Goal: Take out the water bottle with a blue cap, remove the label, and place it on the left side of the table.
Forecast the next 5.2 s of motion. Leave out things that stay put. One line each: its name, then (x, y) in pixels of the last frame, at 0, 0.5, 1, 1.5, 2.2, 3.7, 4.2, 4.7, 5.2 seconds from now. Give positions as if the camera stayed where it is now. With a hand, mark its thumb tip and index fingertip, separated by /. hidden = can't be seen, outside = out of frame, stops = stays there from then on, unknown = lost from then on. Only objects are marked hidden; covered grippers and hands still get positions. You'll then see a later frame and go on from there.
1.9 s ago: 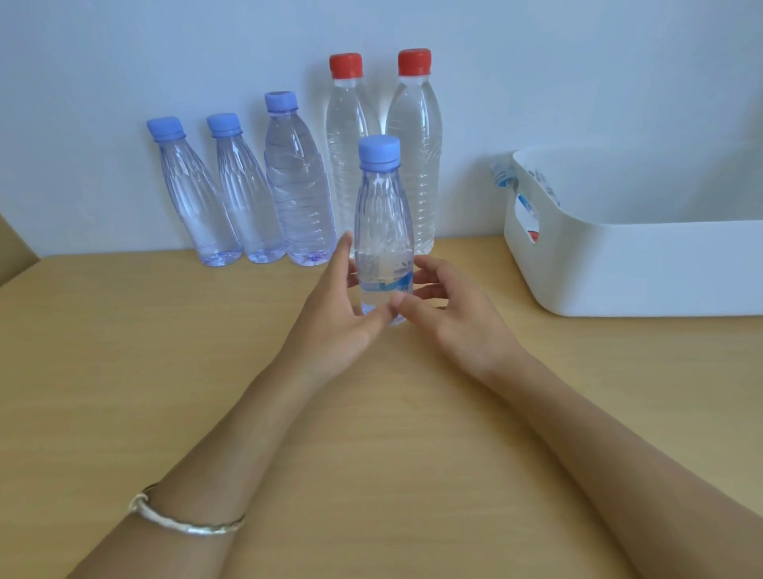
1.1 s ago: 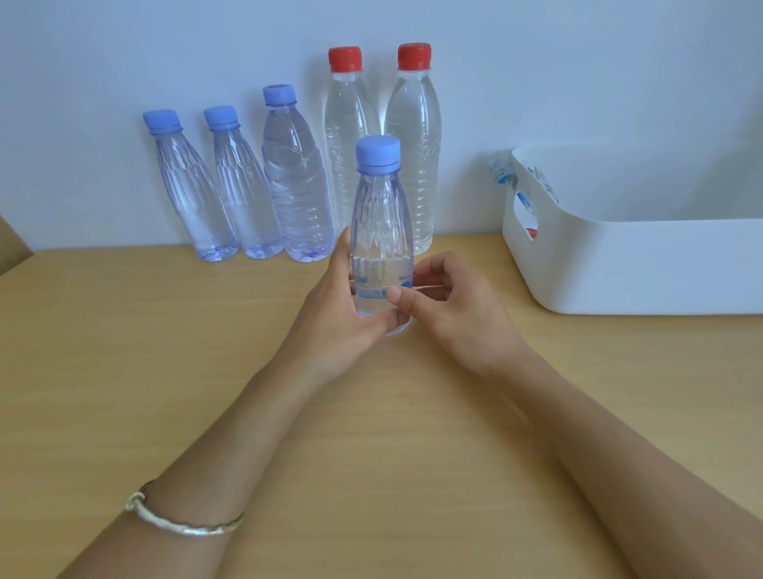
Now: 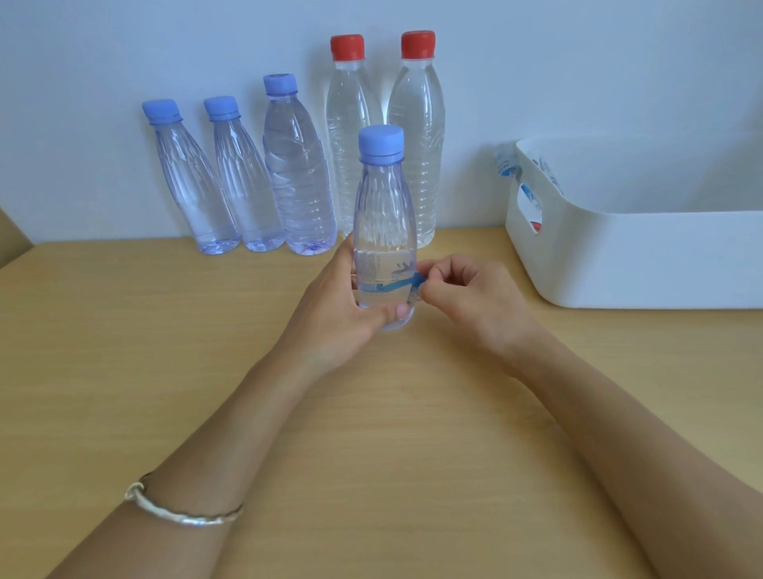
small clear water bottle with blue cap: (385, 229) (383, 227) (378, 225) (373, 226) (364, 223) (362, 228) (355, 232) (346, 238) (346, 238)
clear and blue plastic label: (393, 282) (393, 282) (402, 286) (405, 288) (410, 293) (421, 294) (424, 287) (446, 281) (539, 186)
left hand: (404, 309)/(387, 250) (409, 300)/(389, 245) (388, 307)/(361, 216) (395, 306)/(370, 243) (396, 294)/(350, 213) (377, 301)/(341, 213) (368, 305)/(350, 229) (350, 257)/(287, 187) (495, 195)/(513, 161)
right hand: (423, 290)/(435, 297) (392, 293)/(407, 298) (404, 292)/(422, 291) (410, 290)/(439, 298) (377, 310)/(391, 298) (418, 289)/(418, 295) (427, 282)/(426, 287) (438, 278)/(430, 278) (488, 226)/(489, 241)

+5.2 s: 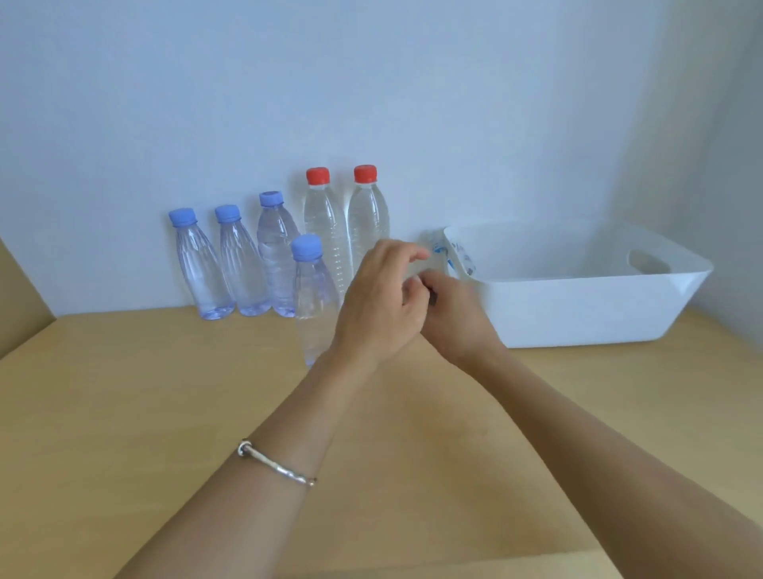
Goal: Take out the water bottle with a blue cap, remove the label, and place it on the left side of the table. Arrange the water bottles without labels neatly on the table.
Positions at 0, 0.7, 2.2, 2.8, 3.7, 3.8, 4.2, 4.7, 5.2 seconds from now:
small clear water bottle with blue cap: (316, 303) (316, 303) (260, 294) (159, 278) (169, 266) stops
clear and blue plastic label: (432, 272) (521, 294) (512, 280) hidden hidden hidden hidden hidden hidden
left hand: (410, 277)/(422, 254) (488, 308)/(498, 260) (280, 315)/(241, 267) (172, 298)/(136, 256) (182, 279)/(141, 248) (182, 279)/(142, 249) (185, 287)/(149, 261) (215, 293)/(148, 264) (217, 294)/(149, 263)
right hand: (413, 294)/(410, 305) (528, 335)/(513, 276) (265, 358)/(283, 289) (181, 348)/(182, 303) (177, 349)/(184, 340) (178, 350)/(184, 343) (180, 338)/(179, 341) (252, 305)/(252, 287) (346, 275)/(380, 248)

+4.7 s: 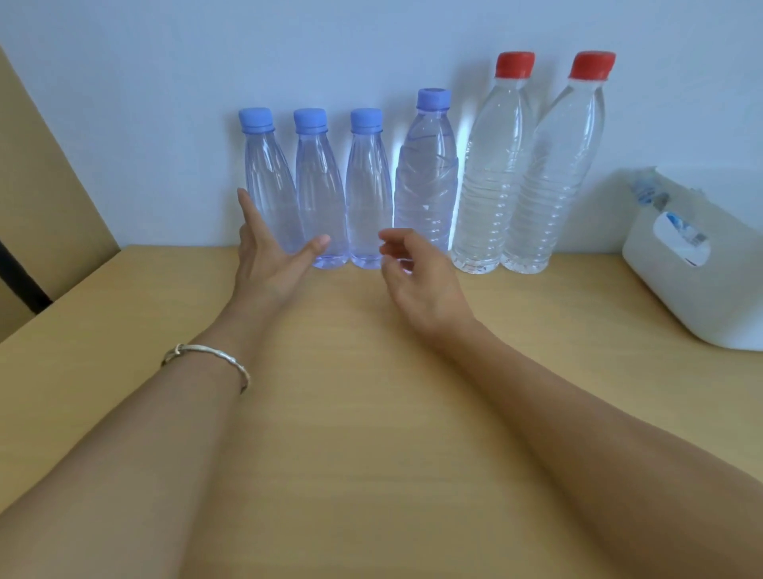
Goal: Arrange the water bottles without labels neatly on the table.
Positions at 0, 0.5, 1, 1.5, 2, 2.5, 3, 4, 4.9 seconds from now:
left hand: (324, 235)/(239, 188) (325, 237)/(239, 187) (326, 239)/(242, 189) (325, 236)/(243, 186) (325, 230)/(236, 184) (461, 282)/(451, 242) (464, 283)/(458, 235) (405, 263)/(400, 218) (369, 255)/(313, 210)
right hand: (386, 257)/(380, 231) (506, 226)/(553, 191) (495, 234)/(541, 191) (497, 235)/(542, 192) (494, 237)/(547, 186) (490, 240)/(559, 190) (496, 240)/(585, 188) (464, 244)/(440, 251) (444, 265)/(428, 250)

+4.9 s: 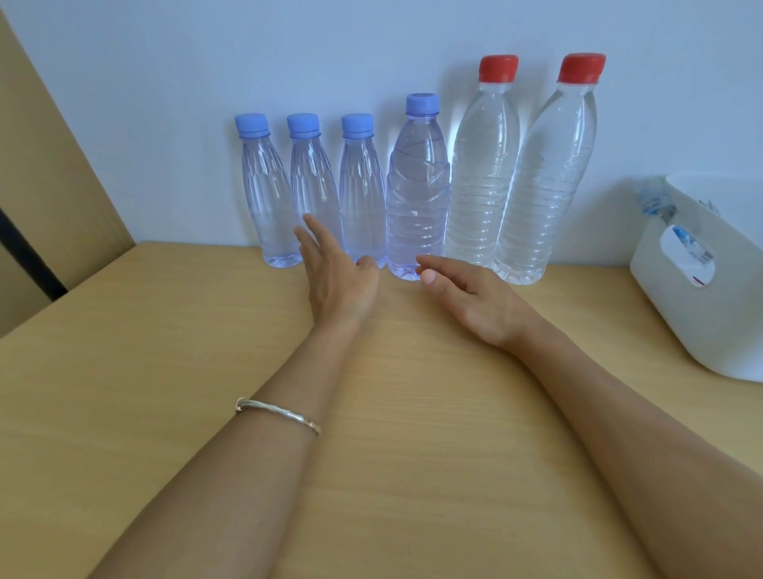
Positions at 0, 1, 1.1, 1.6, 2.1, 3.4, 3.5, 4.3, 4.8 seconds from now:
left hand: (356, 258)/(302, 212) (340, 246)/(296, 205) (341, 243)/(311, 200) (380, 241)/(406, 236) (419, 249)/(438, 223) (311, 231)/(280, 197) (304, 236)/(268, 203) (323, 218)/(255, 186) (308, 225)/(257, 189)
right hand: (424, 271)/(413, 255) (425, 269)/(417, 255) (425, 269)/(417, 255) (444, 249)/(437, 271) (509, 215)/(480, 243) (447, 226)/(421, 232) (436, 229)/(415, 226) (508, 220)/(563, 176) (509, 224)/(573, 173)

